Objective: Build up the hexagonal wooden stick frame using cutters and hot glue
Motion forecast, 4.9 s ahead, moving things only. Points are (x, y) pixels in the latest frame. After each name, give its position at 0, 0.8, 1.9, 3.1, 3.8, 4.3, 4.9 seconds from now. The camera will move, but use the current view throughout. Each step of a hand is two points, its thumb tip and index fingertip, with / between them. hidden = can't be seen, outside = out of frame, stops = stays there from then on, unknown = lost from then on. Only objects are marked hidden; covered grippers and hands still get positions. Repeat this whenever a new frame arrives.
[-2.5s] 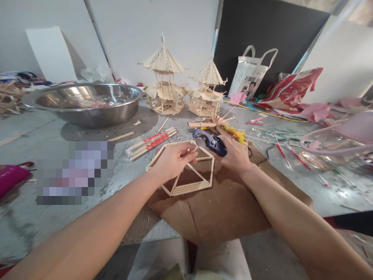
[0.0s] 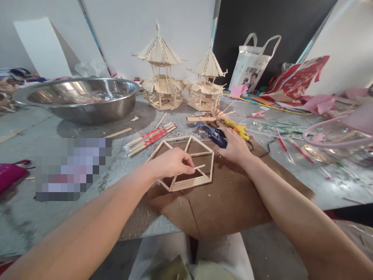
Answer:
blue-handled cutters: (216, 135) (215, 138) (215, 138) (214, 139) (214, 139) (226, 129) (238, 124)
short wooden stick: (195, 168) (193, 175) (191, 176) (190, 178) stops
left hand: (194, 171)/(192, 172) (192, 178)/(191, 178) stops
right hand: (217, 146)/(217, 130) (216, 148)/(215, 132) (215, 148)/(215, 132) (216, 148)/(215, 132) (216, 148)/(215, 132) (226, 139)/(230, 125) (232, 133)/(245, 125)

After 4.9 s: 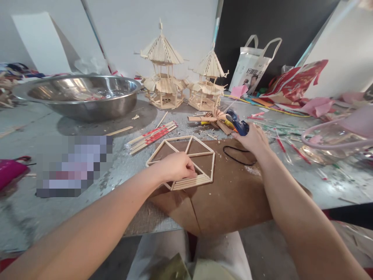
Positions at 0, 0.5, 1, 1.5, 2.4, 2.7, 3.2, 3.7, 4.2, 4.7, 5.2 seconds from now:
blue-handled cutters: (240, 124) (258, 128) (263, 135) (270, 140) stops
short wooden stick: (188, 177) (188, 177) (187, 177) (186, 178) (191, 173) (191, 171) (189, 166) (187, 159) (183, 143) (180, 138) (181, 138)
yellow hot glue gun: (232, 125) (232, 125) (232, 125) (240, 128) (244, 120) (241, 117) hidden (222, 143) (217, 139) (213, 147) (213, 149)
left hand: (195, 177)/(192, 178) (195, 176)/(192, 178) (193, 177)/(191, 178) (194, 176)/(192, 178) (194, 173)/(191, 175) (196, 170)/(192, 172) (195, 165)/(190, 167) (194, 158)/(188, 161) (188, 139)/(184, 143) (183, 134)/(179, 139) (181, 134)/(180, 137)
right hand: (233, 134)/(245, 125) (246, 133)/(263, 134) (250, 138)/(263, 136) (240, 131)/(244, 135) (244, 130)/(242, 129) (237, 133)/(237, 131) (242, 127)/(235, 129) (225, 161)/(217, 152) (221, 149)/(217, 146) (216, 157)/(215, 151) (215, 161)/(215, 152)

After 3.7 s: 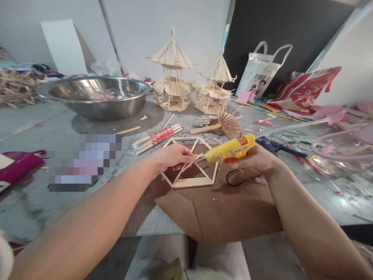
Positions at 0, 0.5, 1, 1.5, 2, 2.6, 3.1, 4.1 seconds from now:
short wooden stick: (192, 161) (189, 145) (186, 140) (187, 140) (187, 140) (187, 140) (192, 143) (195, 148)
yellow hot glue gun: (232, 149) (227, 144) (222, 152) (222, 154) (224, 155) (225, 154) hidden hidden
left hand: (199, 161)/(193, 164) (194, 142)/(190, 145) (190, 136)/(185, 141) (188, 136)/(186, 139) (188, 136)/(186, 139) (188, 136)/(187, 141) (196, 141)/(192, 145) (201, 146)/(193, 151)
right hand: (231, 166)/(223, 156) (227, 154)/(223, 150) (221, 161)/(221, 155) (220, 166)/(221, 157) (220, 166)/(222, 157) (221, 165)/(222, 157) (233, 144)/(232, 147) (237, 140)/(235, 147)

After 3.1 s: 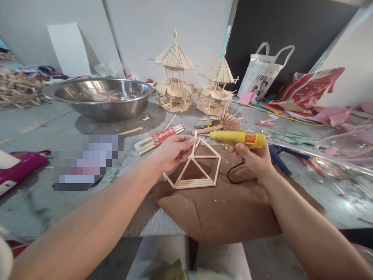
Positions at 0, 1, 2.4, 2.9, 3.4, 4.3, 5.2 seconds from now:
short wooden stick: (194, 144) (197, 149) (194, 157) (195, 159) (195, 160) (195, 160) (194, 154)
yellow hot glue gun: (240, 138) (241, 137) (214, 162) (214, 162) (215, 162) (216, 162) (226, 149)
left hand: (198, 142)/(194, 146) (203, 147)/(196, 152) (200, 155)/(196, 159) (201, 157)/(197, 160) (202, 159)/(198, 162) (202, 159)/(198, 162) (200, 152)/(196, 154)
right hand: (235, 145)/(235, 148) (239, 141)/(237, 148) (216, 162)/(219, 169) (215, 162)/(218, 168) (216, 161)/(220, 169) (216, 162)/(221, 168) (225, 155)/(229, 158)

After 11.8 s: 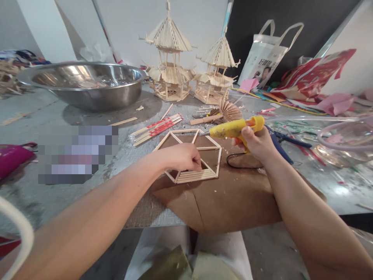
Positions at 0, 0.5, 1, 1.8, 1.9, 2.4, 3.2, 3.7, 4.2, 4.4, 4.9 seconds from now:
yellow hot glue gun: (238, 128) (239, 128) (262, 113) (242, 123) (241, 124) (238, 123) stops
long wooden stick: (167, 112) (167, 112) (167, 112) (167, 112) (167, 112) (167, 112) (167, 112) (167, 112) (162, 113) (162, 113) (156, 118)
left hand: (200, 171)/(197, 172) (199, 165)/(196, 168) (190, 136)/(180, 143) (179, 133)/(177, 135) (178, 132)/(177, 135) (157, 122)/(155, 124) (152, 128)/(146, 128) (148, 123)/(147, 125) (158, 123)/(155, 122) (162, 125)/(161, 126) (145, 129)/(145, 133)
right hand: (244, 128)/(238, 138) (245, 127)/(236, 136) (256, 112)/(259, 117) (243, 126)/(245, 134) (242, 127)/(244, 136) (245, 125)/(245, 123) (234, 130)/(232, 132) stops

